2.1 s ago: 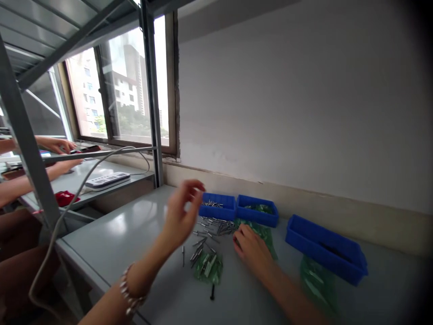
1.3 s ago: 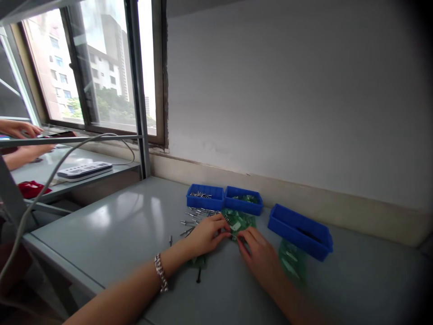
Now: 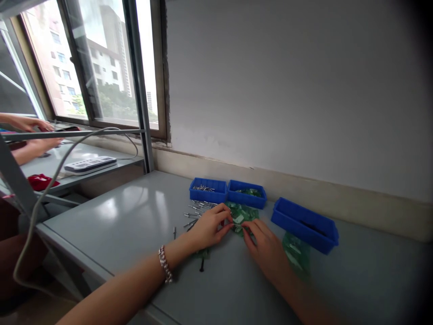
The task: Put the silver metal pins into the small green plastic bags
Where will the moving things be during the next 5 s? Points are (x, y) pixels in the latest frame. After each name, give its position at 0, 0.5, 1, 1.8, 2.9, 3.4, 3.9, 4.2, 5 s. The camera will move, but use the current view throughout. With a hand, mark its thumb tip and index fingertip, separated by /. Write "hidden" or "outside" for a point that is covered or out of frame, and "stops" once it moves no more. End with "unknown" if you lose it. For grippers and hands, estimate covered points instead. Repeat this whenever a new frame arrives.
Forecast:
silver metal pin: (238, 225) (238, 225) (238, 224) (238, 224) (239, 225) (239, 225) (239, 225) (239, 225) (209, 189)
left hand: (231, 225)/(232, 225) (230, 227)/(232, 225) (230, 225)/(232, 224) (232, 225)/(233, 224) (233, 227)/(234, 225) (232, 225)/(233, 224) (233, 226)/(234, 224) (233, 226)/(234, 225) (205, 191)/(204, 193)

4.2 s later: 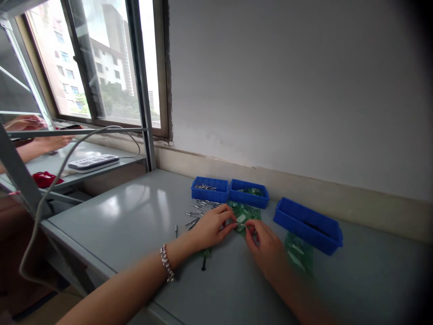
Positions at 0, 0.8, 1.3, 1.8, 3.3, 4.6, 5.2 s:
silver metal pin: (242, 225) (211, 188) hidden hidden hidden hidden hidden
left hand: (235, 225)/(236, 224) (207, 190)/(206, 192) (192, 185)/(192, 185) (186, 174)/(183, 176) (195, 180)/(194, 181) (193, 183)/(192, 182) (194, 185)/(193, 187)
right hand: (251, 229)/(246, 227) (249, 231)/(245, 223) (248, 233)/(242, 225) (248, 234)/(242, 225) stops

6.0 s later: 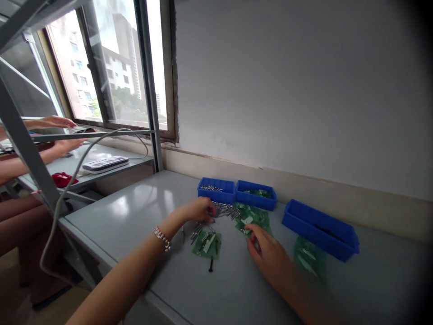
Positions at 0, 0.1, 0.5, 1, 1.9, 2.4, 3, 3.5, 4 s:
silver metal pin: hidden hidden (220, 214) (238, 229) (240, 229) (242, 228) (242, 227) (242, 226) (238, 216)
left hand: (211, 220)/(214, 216) (210, 223)/(213, 220) (217, 217)/(220, 218) (243, 234)/(245, 233) (242, 232)/(244, 228) (242, 230)/(244, 229) (242, 230)/(245, 228) (245, 230)/(245, 227) (237, 216)/(237, 214)

